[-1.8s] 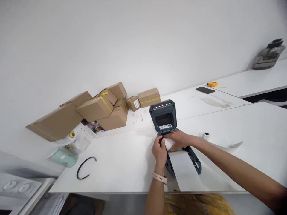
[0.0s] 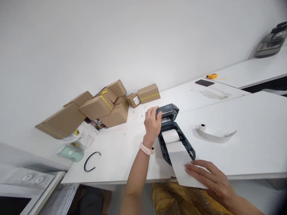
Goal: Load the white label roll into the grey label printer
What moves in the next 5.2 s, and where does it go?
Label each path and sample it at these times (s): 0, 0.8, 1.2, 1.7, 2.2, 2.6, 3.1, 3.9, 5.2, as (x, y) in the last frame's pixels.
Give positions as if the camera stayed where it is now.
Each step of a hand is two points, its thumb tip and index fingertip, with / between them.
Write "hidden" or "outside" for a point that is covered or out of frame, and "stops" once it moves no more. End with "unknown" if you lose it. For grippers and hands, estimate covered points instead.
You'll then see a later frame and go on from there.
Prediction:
grey label printer: (173, 135) (175, 138) (174, 141) stops
left hand: (160, 111)/(160, 106) (168, 156)/(170, 146) (163, 147)/(158, 143) (168, 148)/(157, 142) (167, 150)/(159, 144) (167, 149)/(160, 143) (171, 173)/(176, 176) (175, 178)/(172, 178) (167, 154)/(158, 146)
right hand: (197, 179)/(186, 169) (206, 183)/(200, 168) (188, 141)/(185, 133) (187, 144)/(189, 137) (187, 146)/(189, 137) (187, 144)/(188, 137) (191, 152)/(181, 143) (184, 152)/(176, 147) (190, 151)/(188, 137)

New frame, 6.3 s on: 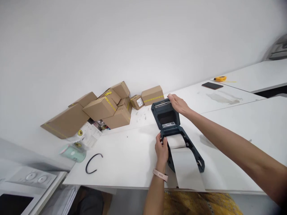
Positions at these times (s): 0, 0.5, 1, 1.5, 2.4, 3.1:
wide white label roll: (175, 142) (175, 142) (174, 141) (174, 141) (197, 131) (195, 133)
right hand: (169, 93)/(167, 98) (177, 104)/(176, 94) (177, 146)/(166, 136) (179, 148)/(166, 138) (199, 133)/(194, 124) (215, 127)/(212, 127)

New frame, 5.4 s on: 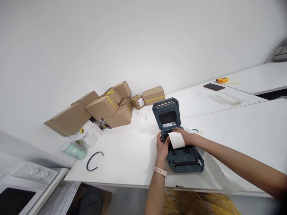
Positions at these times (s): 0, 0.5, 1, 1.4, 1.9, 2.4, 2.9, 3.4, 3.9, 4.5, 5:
grey label printer: (176, 136) (175, 135) (175, 135) (175, 135) (175, 135) (177, 137) (180, 144) stops
left hand: (168, 136)/(161, 132) (180, 163)/(180, 153) (184, 172)/(188, 168) (180, 172)/(188, 173) (180, 175)/(188, 176) (182, 176)/(191, 174) (186, 178)/(192, 179) (182, 179)/(180, 169) (173, 154)/(165, 147) (169, 165)/(165, 160) (198, 170)/(202, 181)
right hand: (172, 141)/(171, 137) (192, 158)/(182, 155) (194, 170)/(187, 166) (196, 175)/(187, 171) (201, 157)/(193, 150) (170, 101)/(164, 103) (196, 160)/(186, 151) (192, 156)/(190, 150) (191, 153)/(194, 146) (197, 162)/(192, 148) (201, 163)/(190, 151)

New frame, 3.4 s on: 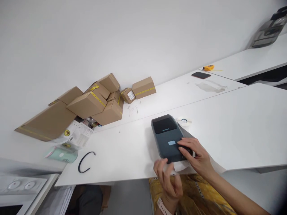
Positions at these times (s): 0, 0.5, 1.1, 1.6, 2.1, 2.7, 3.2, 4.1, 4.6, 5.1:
grey label printer: (170, 138) (170, 138) (169, 138) (169, 138) (169, 138) (169, 138) (170, 137) (166, 129) stops
left hand: (173, 170)/(170, 161) (163, 148)/(156, 140) (160, 158)/(157, 153) (187, 160)/(191, 169) (188, 164)/(192, 172) (156, 156)/(153, 149) (166, 158)/(156, 148) (159, 128)/(150, 124) (156, 129)/(147, 122) (155, 130)/(147, 123)
right hand: (181, 147)/(179, 142) (180, 144)/(183, 135) (186, 152)/(181, 139) (190, 152)/(179, 142) (188, 152)/(179, 142) (174, 151)/(170, 144) (188, 149)/(187, 133) (164, 91)/(163, 86) (164, 133)/(165, 134) (170, 134)/(168, 128)

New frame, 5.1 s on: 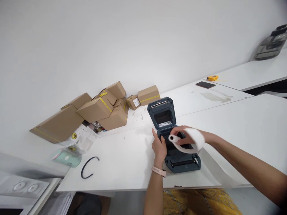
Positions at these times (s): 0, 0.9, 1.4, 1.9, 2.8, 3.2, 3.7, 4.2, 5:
grey label printer: (172, 136) (172, 136) (172, 135) (172, 135) (171, 135) (171, 136) (171, 136) (171, 136) (176, 143)
wide white label roll: (190, 131) (190, 131) (191, 132) (185, 129) (170, 140) (170, 140) (171, 140) (172, 140) hidden
small white paper roll: (174, 139) (202, 132) stops
left hand: (161, 137)/(153, 129) (161, 136)/(157, 130) (161, 137)/(156, 130) (161, 137)/(156, 131) (161, 136)/(162, 133) (162, 136)/(163, 133) (162, 136)/(163, 132) (167, 143)/(158, 135) (175, 166)/(158, 152)
right hand: (176, 141)/(175, 136) (206, 129)/(202, 122) (191, 138)/(186, 126) (185, 137)/(176, 126) (175, 148)/(163, 136) (172, 147)/(164, 136) (172, 148)/(163, 136) (175, 94)/(170, 92) (192, 149)/(183, 139)

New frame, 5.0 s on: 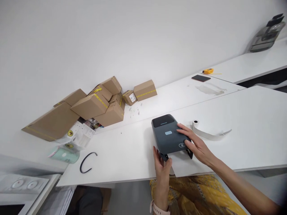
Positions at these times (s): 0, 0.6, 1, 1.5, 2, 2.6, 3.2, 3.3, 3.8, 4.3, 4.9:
left hand: (169, 157)/(154, 145) (167, 151)/(155, 142) (168, 150)/(157, 142) (168, 165)/(167, 164) (187, 166)/(198, 178) (197, 179)/(200, 186) (160, 161)/(161, 159) (163, 160)/(156, 153) (167, 157)/(158, 148) (159, 157)/(156, 149) (160, 156)/(156, 149)
right hand: (185, 140)/(177, 131) (185, 142)/(185, 133) (185, 143)/(183, 134) (191, 149)/(182, 141) (193, 152)/(182, 144) (191, 150)/(183, 145) (178, 150)/(171, 144) (175, 150)/(171, 144) (185, 149)/(181, 136) (193, 148)/(188, 137) (191, 145)/(186, 135)

